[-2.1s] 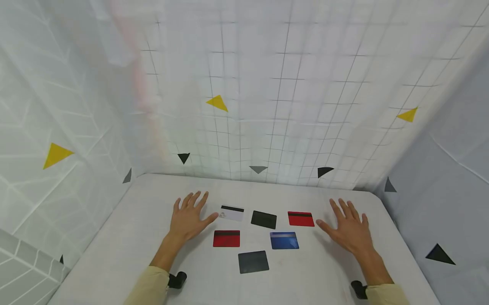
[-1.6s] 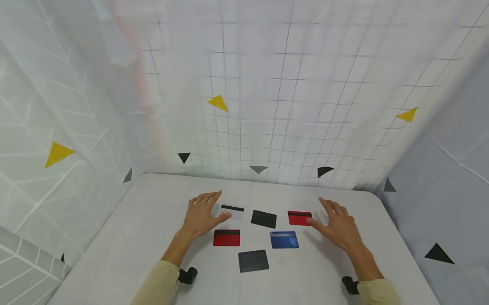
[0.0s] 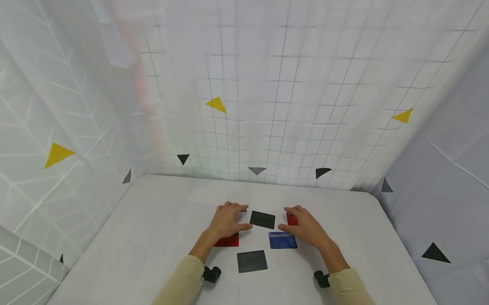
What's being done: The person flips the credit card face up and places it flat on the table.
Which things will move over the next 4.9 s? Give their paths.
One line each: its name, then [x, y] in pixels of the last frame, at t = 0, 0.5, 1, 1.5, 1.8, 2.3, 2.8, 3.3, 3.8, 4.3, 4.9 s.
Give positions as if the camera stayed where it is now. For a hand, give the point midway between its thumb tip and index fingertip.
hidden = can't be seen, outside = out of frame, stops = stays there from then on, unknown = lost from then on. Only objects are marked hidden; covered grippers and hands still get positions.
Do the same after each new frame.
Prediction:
right hand: [286, 218] [280, 221] [277, 222] [276, 223] [276, 223] [277, 223] [277, 223] [277, 224] [277, 223] [278, 220] [278, 217]

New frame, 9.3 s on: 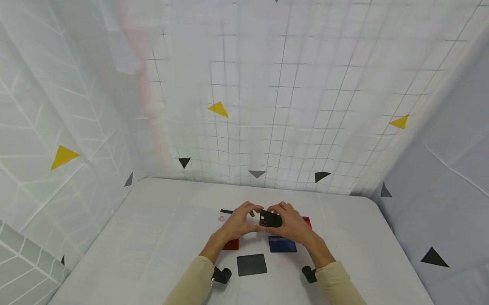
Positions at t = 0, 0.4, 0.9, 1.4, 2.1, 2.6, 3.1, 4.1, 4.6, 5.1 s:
left hand: [269, 218] [269, 218] [267, 217] [263, 216] [263, 218] [262, 219] [263, 219] [253, 211] [241, 215] [227, 216]
right hand: [271, 222] [272, 221] [277, 220] [278, 219] [276, 222] [276, 223] [276, 223] [264, 214] [254, 218] [247, 219]

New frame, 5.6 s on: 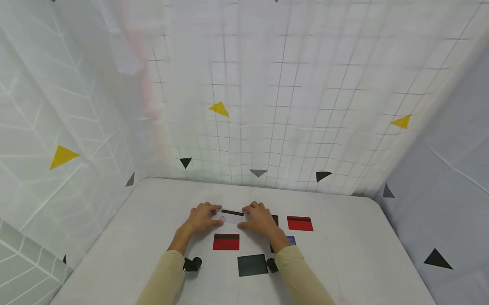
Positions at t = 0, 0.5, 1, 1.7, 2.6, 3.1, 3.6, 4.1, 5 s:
pale pink credit card: [232, 217] [236, 215] [226, 201] [229, 203] [233, 220] [233, 219] [234, 218] [235, 215] [236, 213]

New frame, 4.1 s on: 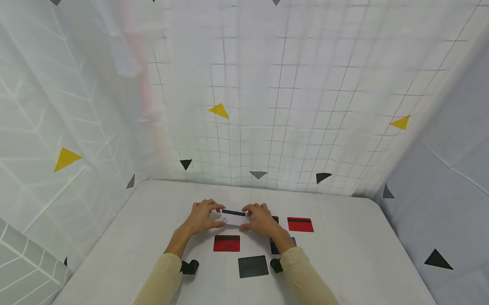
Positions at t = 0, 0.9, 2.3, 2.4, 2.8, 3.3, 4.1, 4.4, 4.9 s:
pale pink credit card: [234, 218] [241, 216] [245, 213] [245, 213] [246, 213] [245, 216] [243, 217] [242, 216] [239, 212]
left hand: [230, 217] [236, 219] [248, 223] [248, 222] [244, 218] [243, 216] [242, 216] [240, 215] [236, 212]

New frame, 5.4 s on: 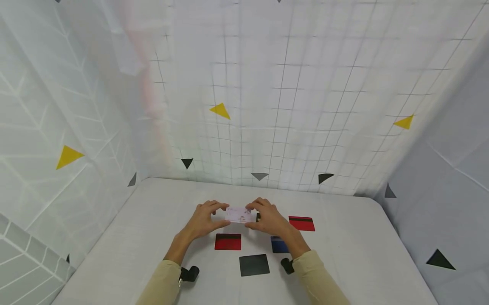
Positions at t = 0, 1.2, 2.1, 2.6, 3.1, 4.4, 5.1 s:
pale pink credit card: [238, 214] [237, 224] stops
left hand: [234, 215] [234, 224] [233, 224] [233, 224] [234, 225] [232, 226] [224, 234]
right hand: [250, 217] [251, 227] [251, 228] [251, 228] [251, 228] [251, 228] [249, 237]

